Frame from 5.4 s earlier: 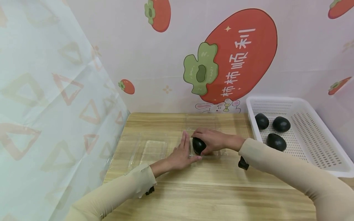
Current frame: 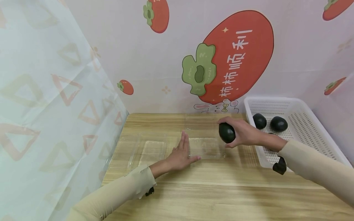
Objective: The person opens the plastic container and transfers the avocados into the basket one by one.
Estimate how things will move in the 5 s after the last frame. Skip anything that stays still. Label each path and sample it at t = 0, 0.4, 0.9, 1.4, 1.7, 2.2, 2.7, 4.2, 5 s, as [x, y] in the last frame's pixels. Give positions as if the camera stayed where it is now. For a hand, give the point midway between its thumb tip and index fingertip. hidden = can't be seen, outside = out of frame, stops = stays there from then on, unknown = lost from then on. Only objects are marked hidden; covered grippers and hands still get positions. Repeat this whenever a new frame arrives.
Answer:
dark green avocado: [227, 133] [233, 131] [240, 130] [248, 128] [253, 127] [260, 126] [267, 123] [288, 126] [289, 132]
right hand: [221, 136] [227, 133] [234, 132] [242, 131] [247, 130] [254, 129] [260, 128] [284, 131] [287, 137]

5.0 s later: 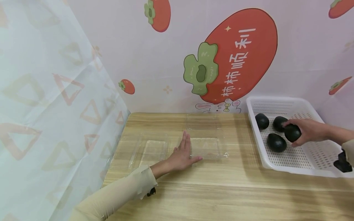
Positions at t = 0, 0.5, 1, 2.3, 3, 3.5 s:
dark green avocado: [293, 133] [292, 136] [293, 140] [294, 143] [297, 147] [297, 147]
right hand: [290, 137] [289, 141] [291, 144] [294, 147] [293, 146] [294, 139]

